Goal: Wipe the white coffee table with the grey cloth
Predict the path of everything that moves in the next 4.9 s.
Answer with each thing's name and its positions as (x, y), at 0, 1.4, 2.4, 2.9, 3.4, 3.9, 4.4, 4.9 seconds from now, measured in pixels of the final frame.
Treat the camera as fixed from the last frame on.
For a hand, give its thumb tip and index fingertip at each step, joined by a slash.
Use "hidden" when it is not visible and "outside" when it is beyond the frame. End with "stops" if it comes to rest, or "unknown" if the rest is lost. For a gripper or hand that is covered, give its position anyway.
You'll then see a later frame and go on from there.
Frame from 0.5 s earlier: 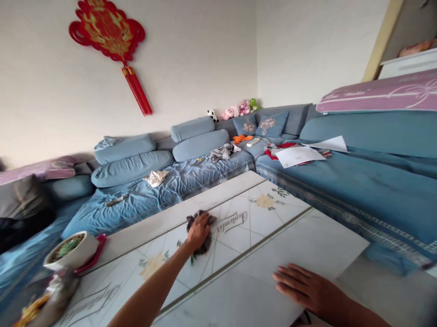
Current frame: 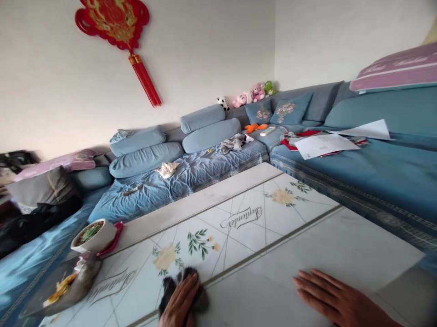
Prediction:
grey cloth: hidden (184, 307) (219, 261) (210, 284) (241, 198) (227, 272) (227, 256) (236, 218)

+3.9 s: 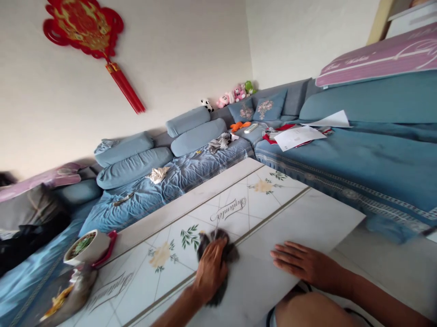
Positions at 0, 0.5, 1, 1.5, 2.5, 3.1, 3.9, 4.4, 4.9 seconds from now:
grey cloth: (217, 259) (216, 244) (224, 211) (189, 313) (232, 174) (218, 237) (249, 186) (244, 210) (210, 266)
left hand: (219, 263)/(227, 241) (225, 236)/(230, 235) (232, 205)/(236, 203) (198, 324)/(209, 304) (239, 169)/(240, 167) (225, 239)/(233, 225) (257, 183)/(260, 177) (251, 213)/(258, 201) (221, 271)/(233, 256)
right hand: (291, 268)/(274, 263) (292, 267)/(274, 263) (293, 269)/(274, 263) (292, 269)/(273, 263) (294, 275)/(275, 266) (291, 270)/(274, 260) (335, 244)/(322, 225) (353, 245)/(324, 225) (345, 245)/(324, 226)

